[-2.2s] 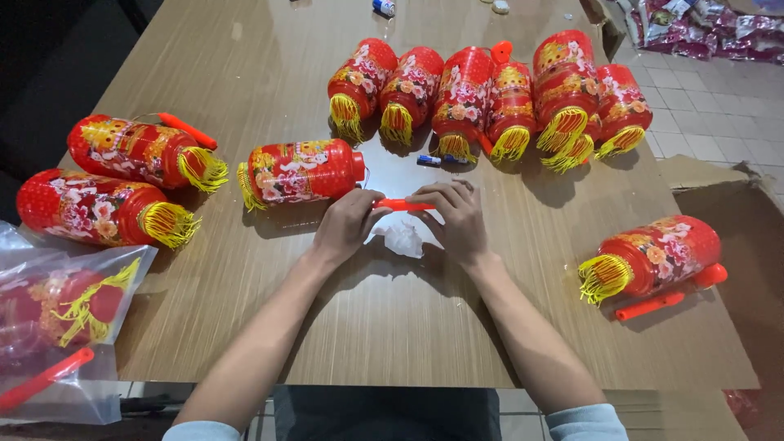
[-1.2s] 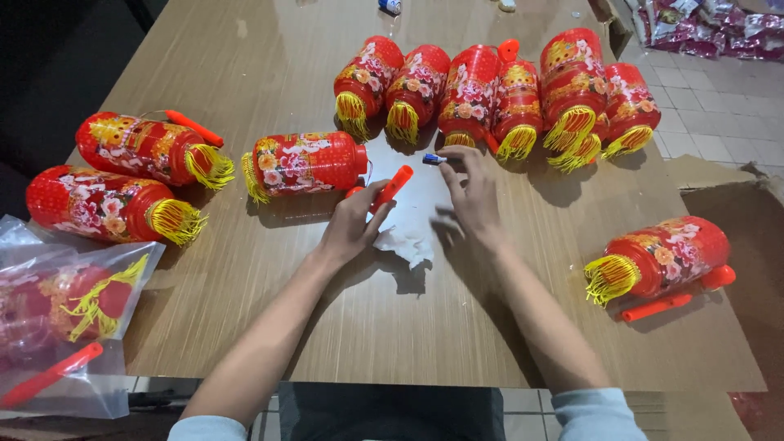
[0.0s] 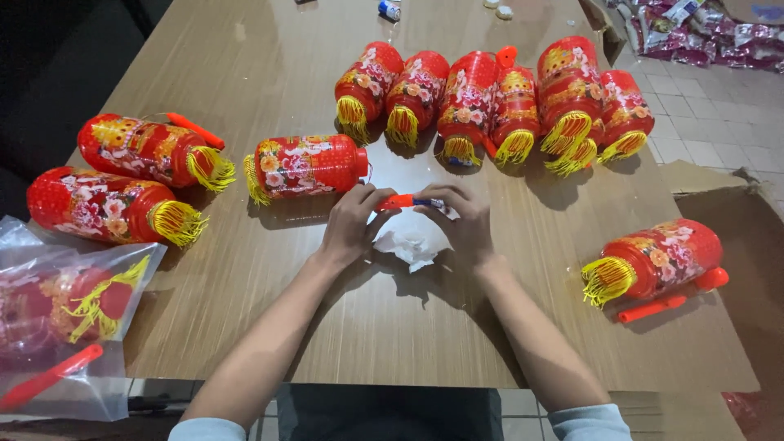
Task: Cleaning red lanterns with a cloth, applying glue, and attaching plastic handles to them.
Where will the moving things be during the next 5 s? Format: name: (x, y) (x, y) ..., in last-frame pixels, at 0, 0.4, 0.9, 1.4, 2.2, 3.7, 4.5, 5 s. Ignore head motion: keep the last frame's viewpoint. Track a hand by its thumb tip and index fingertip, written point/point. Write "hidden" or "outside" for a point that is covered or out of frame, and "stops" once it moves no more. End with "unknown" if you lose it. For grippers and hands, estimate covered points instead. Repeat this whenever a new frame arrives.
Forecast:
orange-red plastic lantern handle: (390, 202) (391, 201) (383, 196) (385, 194) (394, 202) (422, 216) stops
blue and white battery: (459, 160) (459, 160) (457, 169) (426, 187) (421, 194) hidden hidden hidden
right hand: (414, 206)/(415, 196) (427, 203)/(436, 170) (451, 179)/(466, 161) (429, 193)/(435, 171) (412, 214)/(427, 189) (410, 225)/(409, 204) (413, 227)/(410, 213) (409, 221)/(422, 200)

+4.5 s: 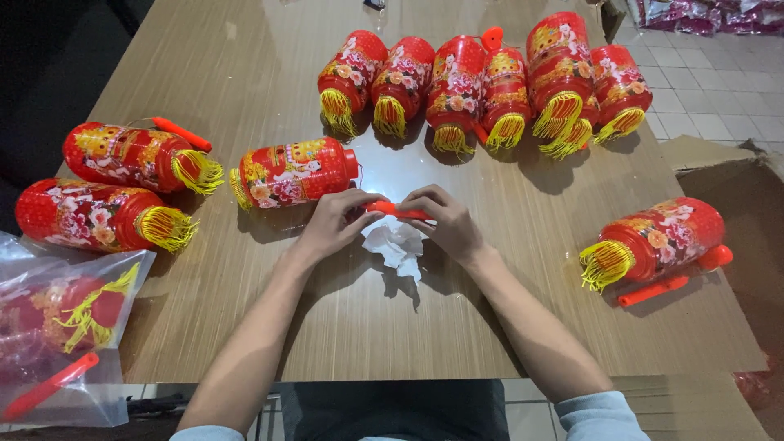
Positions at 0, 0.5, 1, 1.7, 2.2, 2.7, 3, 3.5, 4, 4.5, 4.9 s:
red lantern with yellow tassel: (296, 173) (296, 173) (296, 173) (296, 173) (296, 173) (296, 173) (296, 173) (296, 173) (296, 173) (293, 170) (341, 179)
orange-red plastic lantern handle: (402, 211) (405, 208) (403, 208) (404, 205) (404, 205) (403, 205) (400, 207) (396, 213) (397, 217) (429, 184) (456, 166)
left hand: (382, 212)/(386, 198) (388, 213)/(391, 198) (385, 211)/(389, 196) (386, 207)/(389, 194) (386, 208)/(389, 194) (384, 207)/(386, 193) (384, 209)/(385, 195) (381, 207)/(375, 214) (392, 221)/(380, 215) (310, 202)/(305, 138) (316, 179)/(331, 142)
right hand: (402, 220)/(398, 206) (399, 215)/(410, 193) (399, 216)/(407, 201) (400, 209)/(405, 190) (398, 217)/(403, 192) (403, 213)/(406, 196) (404, 210)/(401, 203) (399, 220)/(394, 204) (393, 225)/(394, 212) (419, 193)/(422, 193) (466, 172)/(442, 190)

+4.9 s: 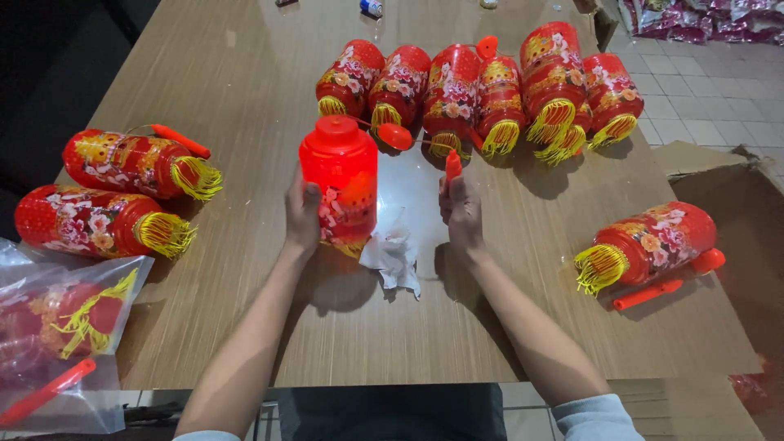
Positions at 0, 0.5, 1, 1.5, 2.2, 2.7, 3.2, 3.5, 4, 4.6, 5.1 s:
red lantern with yellow tassel: (341, 184) (347, 186) (328, 180) (316, 184) (311, 165) stops
orange-red plastic lantern handle: (453, 172) (456, 171) (441, 168) (404, 212) (408, 214) (411, 212) (404, 211) (405, 207) (404, 208) (419, 203) (385, 220)
left hand: (316, 184)/(331, 148) (318, 186)/(334, 145) (350, 207)/(351, 155) (382, 209)/(384, 191) (393, 219)/(379, 208) (392, 214)/(382, 207) (386, 211)/(383, 203) (385, 208)/(382, 202) (386, 208)/(376, 203) (384, 209)/(370, 209) (373, 215)/(368, 200)
right hand: (463, 177)/(440, 196) (468, 172)/(442, 193) (447, 176)/(430, 182) (399, 218)/(395, 202) (399, 222)/(401, 201) (402, 217)/(403, 195) (410, 209)/(411, 222) (403, 214)/(406, 199) (400, 215)/(403, 204) (406, 207)/(412, 191) (400, 207)/(403, 220)

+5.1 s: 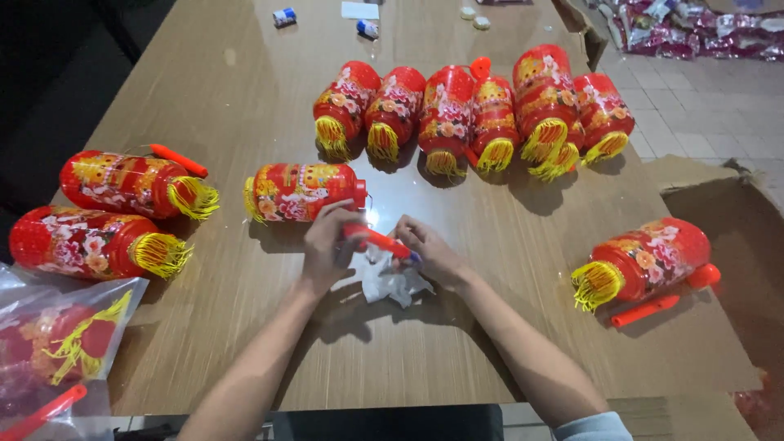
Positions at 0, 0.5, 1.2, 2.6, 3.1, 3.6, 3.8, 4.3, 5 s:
orange-red plastic lantern handle: (380, 240) (348, 211) (399, 231) (429, 216) (415, 226) (403, 230) stops
left hand: (368, 235)/(363, 219) (325, 206)/(327, 203) (392, 246)/(381, 237) (344, 251)/(347, 243) (362, 221)/(382, 213) (378, 229)/(381, 213) (384, 233)/(383, 214) (383, 234)/(386, 216) (385, 235)/(389, 218)
right hand: (395, 227)/(399, 239) (409, 208)/(403, 215) (400, 233)/(401, 211) (443, 195)/(442, 189) (406, 225)/(398, 203) (395, 235)/(397, 224) (398, 232)/(399, 222) (398, 231)/(402, 222) (412, 222)/(408, 221)

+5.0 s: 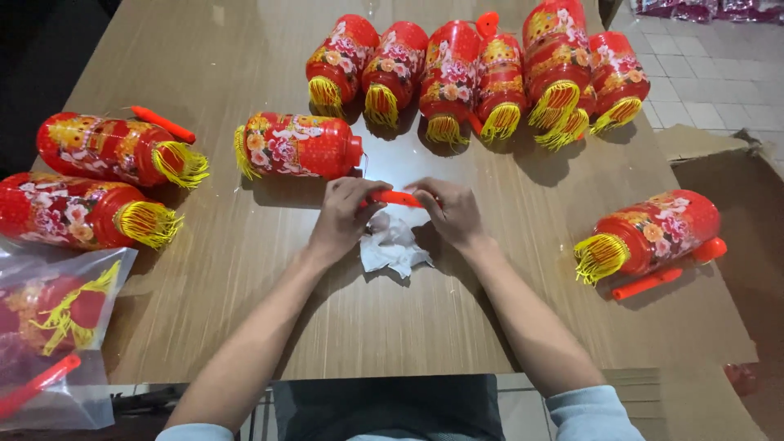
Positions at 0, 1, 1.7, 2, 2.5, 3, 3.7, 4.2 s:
red lantern with yellow tassel: (299, 145) (299, 145) (299, 145) (318, 136) (314, 64) outside (134, 73) (134, 73)
orange-red plastic lantern handle: (399, 198) (399, 197) (399, 200) (454, 138) (372, 59) outside hidden hidden
red lantern with yellow tassel: (341, 60) (341, 60) (341, 60) (341, 60) (341, 60) (341, 60) (341, 60) (366, 1)
left hand: (384, 205)/(388, 187) (381, 200)/(387, 183) (357, 221)/(337, 143) (313, 173)/(308, 105) (331, 64)/(287, 76) (390, 92)/(366, 72) (346, 103)/(336, 89) (291, 102)/(287, 99)
right hand: (413, 191)/(408, 190) (419, 189)/(422, 209) (413, 194)/(415, 207) (475, 145)/(449, 154) (372, 73)/(382, 56) (352, 17)/outside outside (350, 73)/(348, 40)

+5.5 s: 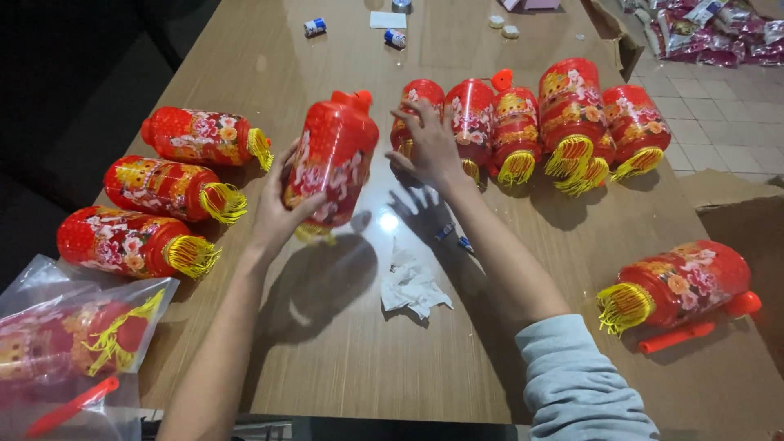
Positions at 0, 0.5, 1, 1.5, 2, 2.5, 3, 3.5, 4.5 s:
crumpled white cloth: (412, 288) (412, 288) (412, 288) (421, 281) (384, 299) (400, 282) (395, 281) (394, 276) (417, 280)
red lantern with yellow tassel: (331, 163) (352, 221) (386, 244) (387, 242) (404, 241) (408, 237) (412, 249) (399, 243) (402, 249)
orange-red plastic lantern handle: hidden (435, 247) (454, 275) (440, 256) stops
left hand: (332, 200)/(299, 142) (323, 240)/(320, 193) (365, 248)/(356, 190) (375, 245)/(366, 191) (356, 218)/(376, 193) (375, 224)/(372, 192) (390, 233)/(401, 205) (365, 220)/(388, 205) (374, 223)/(391, 211)
right hand: (387, 154)/(393, 109) (436, 204)/(414, 198) (430, 251)/(440, 226) (414, 271)/(417, 250) (380, 303)/(380, 298) (394, 286)/(384, 280) (396, 300)/(390, 293) (397, 295)/(391, 283) (404, 284)/(404, 262)

